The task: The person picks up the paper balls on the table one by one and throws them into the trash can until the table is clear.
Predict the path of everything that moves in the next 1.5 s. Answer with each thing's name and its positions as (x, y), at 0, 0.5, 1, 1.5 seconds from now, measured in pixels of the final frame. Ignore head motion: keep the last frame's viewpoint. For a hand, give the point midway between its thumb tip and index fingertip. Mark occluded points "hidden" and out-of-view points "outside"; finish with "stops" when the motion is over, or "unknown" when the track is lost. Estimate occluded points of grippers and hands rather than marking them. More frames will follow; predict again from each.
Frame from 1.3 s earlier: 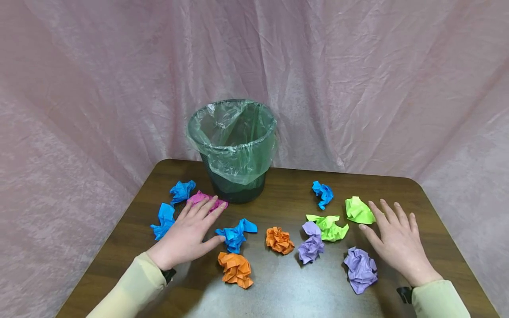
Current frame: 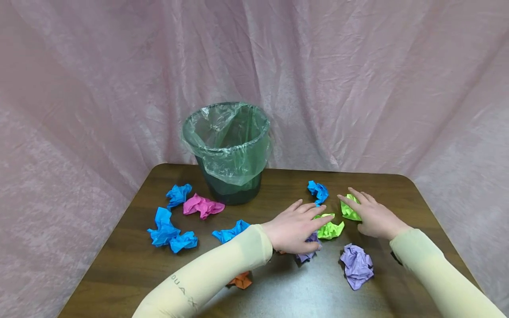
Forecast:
green paper ball: (349, 208) (357, 213) (358, 216) (344, 199)
left hand: (323, 230) (328, 227) (322, 222) (311, 207)
right hand: (347, 209) (354, 213) (355, 213) (341, 196)

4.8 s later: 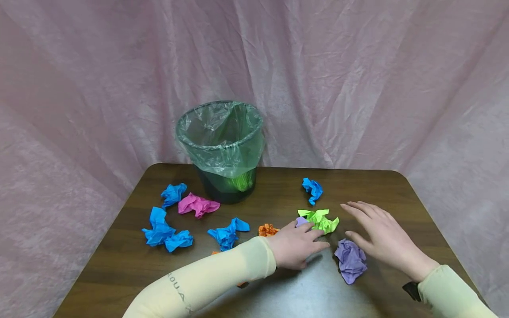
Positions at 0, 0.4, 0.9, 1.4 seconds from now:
purple paper ball: (301, 224) (304, 225) (294, 229) (285, 191)
left hand: (315, 253) (310, 255) (305, 254) (299, 211)
right hand: (340, 218) (341, 223) (338, 221) (330, 198)

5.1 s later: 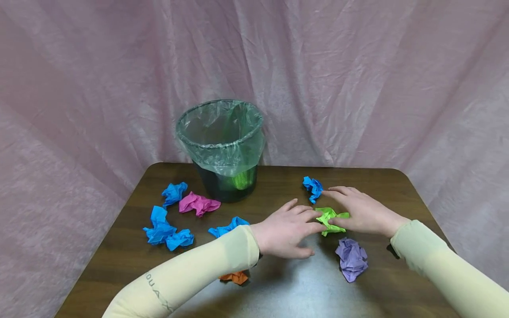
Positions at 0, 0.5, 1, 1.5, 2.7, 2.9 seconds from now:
green paper ball: (332, 220) (332, 220) (330, 222) (331, 222) (342, 174) (332, 152)
left hand: (318, 239) (324, 261) (326, 276) (328, 273) (307, 204) (300, 186)
right hand: (321, 205) (326, 215) (323, 220) (326, 221) (336, 175) (326, 154)

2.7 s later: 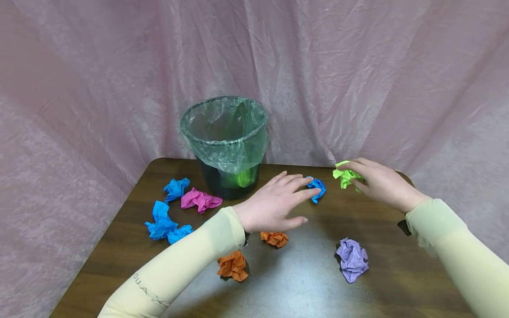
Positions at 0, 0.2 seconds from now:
green paper ball: (346, 175) (337, 153)
left hand: (310, 204) (304, 185)
right hand: (340, 175) (331, 154)

